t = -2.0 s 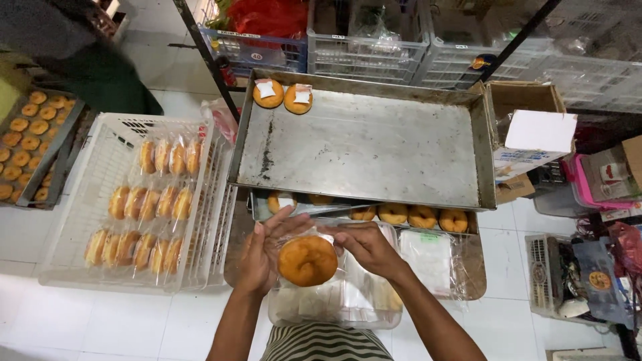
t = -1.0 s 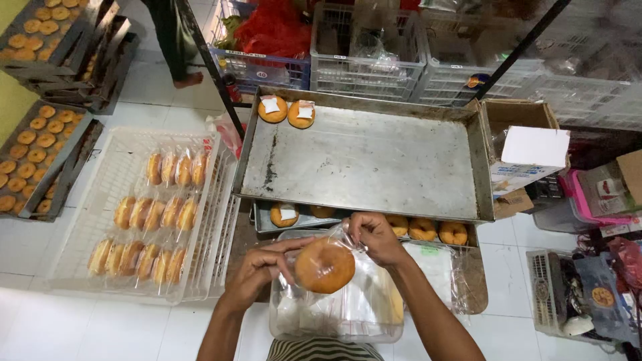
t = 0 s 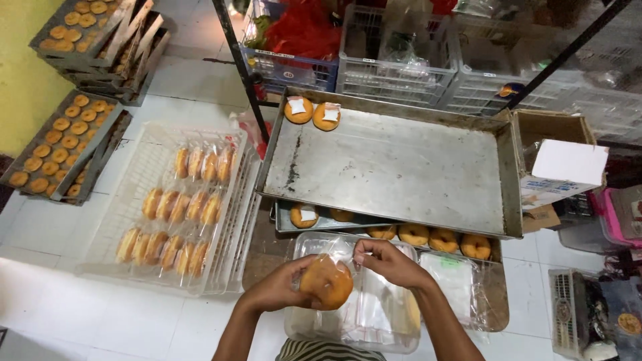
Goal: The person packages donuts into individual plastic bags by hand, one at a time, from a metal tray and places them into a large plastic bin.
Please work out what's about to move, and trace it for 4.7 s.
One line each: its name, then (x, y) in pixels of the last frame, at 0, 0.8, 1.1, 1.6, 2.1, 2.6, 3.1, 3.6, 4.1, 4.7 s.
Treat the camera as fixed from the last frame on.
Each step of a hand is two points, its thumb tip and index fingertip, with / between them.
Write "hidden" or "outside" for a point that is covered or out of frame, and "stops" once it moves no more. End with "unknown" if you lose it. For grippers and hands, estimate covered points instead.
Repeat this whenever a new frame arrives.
donut in clear plastic bag: (326, 282) (152, 148) (164, 150) (172, 149) stops
left hand: (318, 304)/(327, 262) (154, 159)/(152, 142) (166, 162)/(167, 152) (174, 163)/(179, 143) (190, 139)/(188, 136) (372, 274)/(370, 258) (369, 273)/(370, 266) (367, 323)/(370, 310) (364, 323)/(369, 311) (357, 314)/(357, 310)
right hand: (356, 258)/(358, 266) (397, 281)/(387, 278) (409, 297)/(399, 291) (411, 307)/(402, 300) (436, 307)/(422, 306) (459, 322)/(456, 314) (447, 360)/(455, 348) (459, 335)/(461, 326) (393, 271)/(387, 264) (383, 272)/(388, 261)

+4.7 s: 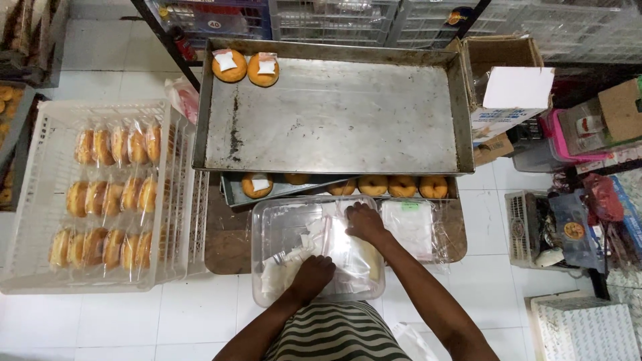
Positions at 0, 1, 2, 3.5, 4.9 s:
clear plastic bag: (349, 241) (348, 243) (295, 206) (263, 189) (254, 202)
left hand: (328, 276)/(327, 272) (334, 278)/(330, 272) (279, 217)/(291, 205) (261, 203)/(272, 192) (256, 209)/(259, 205)
right hand: (348, 231)/(351, 219) (354, 210)/(353, 209) (288, 220)/(291, 202) (267, 194)/(267, 182) (262, 69)/(274, 68)

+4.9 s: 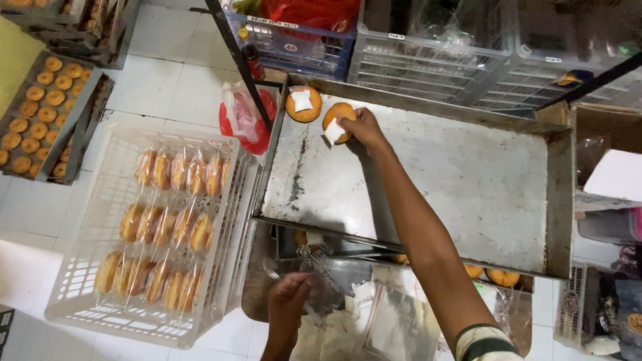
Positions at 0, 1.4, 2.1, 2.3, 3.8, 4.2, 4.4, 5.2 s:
donut with white sachet: (338, 123) (351, 356) (359, 345) (355, 340) (348, 342) (369, 351) outside outside
clear plastic bag: (306, 271) (311, 326) (338, 312) (338, 312) (356, 340) (358, 330) (372, 335) (381, 353)
left hand: (308, 281)/(311, 276) (327, 344)/(329, 331) (337, 339)/(340, 325) (339, 337)/(343, 323) (343, 321)/(351, 311) (337, 298)/(358, 287) (356, 349)/(361, 300) (335, 334)/(355, 303)
right hand: (338, 118)/(350, 115) (355, 354)/(345, 325) (358, 336)/(351, 326) (362, 333)/(353, 327) (392, 352)/(390, 316) (365, 353)/(359, 311) (378, 337)/(369, 305) (420, 342)/(400, 320)

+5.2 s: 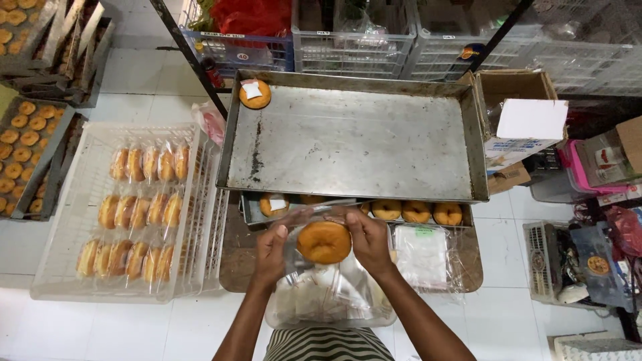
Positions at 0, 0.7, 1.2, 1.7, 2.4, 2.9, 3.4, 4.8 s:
donut with white sachet: (323, 242) (326, 266) (318, 268) (310, 261) (321, 259) (310, 272) (290, 280) (152, 254)
clear plastic bag: (321, 237) (323, 257) (316, 261) (310, 256) (320, 256) (310, 269) (291, 275) (152, 254)
left hand: (282, 225)/(299, 207) (303, 238)/(318, 223) (279, 237)/(298, 217) (263, 231)/(284, 211) (271, 272)/(285, 265) (300, 278)/(296, 250) (279, 303)/(287, 266) (327, 263)/(322, 253)
right hand: (346, 217)/(334, 211) (322, 226)/(321, 214) (379, 182)/(380, 186) (323, 236)/(311, 228) (346, 230)/(336, 227) (329, 250)/(334, 253) (297, 250)/(297, 247) (389, 253)/(387, 260)

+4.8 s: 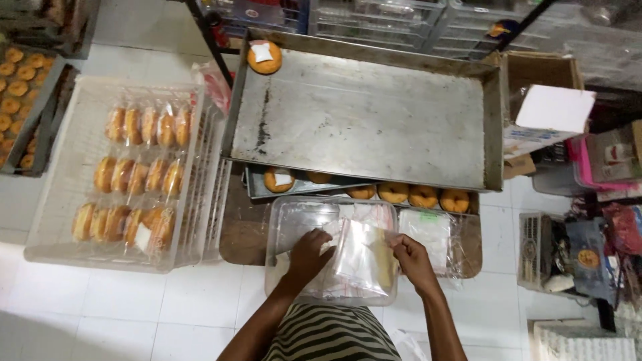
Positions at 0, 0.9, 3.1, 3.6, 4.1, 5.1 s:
donut with white sachet: (264, 57) (264, 57) (256, 64) (256, 71) (278, 98) (327, 256)
clear plastic bag: (356, 256) (356, 256) hidden hidden (287, 241) (311, 232)
left hand: (331, 249)/(327, 239) (342, 219)/(345, 214) unknown
right hand: (395, 244)/(392, 250) (429, 292)/(438, 283) (261, 52)/(274, 64) (255, 67)/(266, 63) (283, 96)/(281, 95) (332, 258)/(324, 241)

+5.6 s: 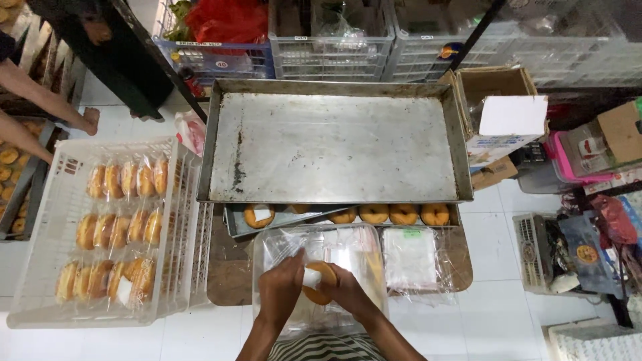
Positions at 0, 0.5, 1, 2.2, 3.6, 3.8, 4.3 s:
donut with white sachet: (318, 282) (313, 279) (319, 278) (322, 281) (299, 263) (293, 271) (294, 264)
clear plastic bag: (291, 251) (278, 252) (295, 255) (300, 261) (305, 271) (303, 270) (290, 251)
left hand: (299, 265)/(301, 249) (304, 268)/(307, 252) (310, 267)/(313, 252) (312, 275)/(319, 259) (294, 249)/(302, 245) (295, 249)/(306, 248) (237, 236)/(261, 213)
right hand: (317, 285)/(315, 268) (314, 278)/(308, 264) (325, 277)/(313, 267) (319, 288)/(311, 276) (339, 265)/(331, 250) (320, 283)/(315, 227) (308, 257)/(303, 242)

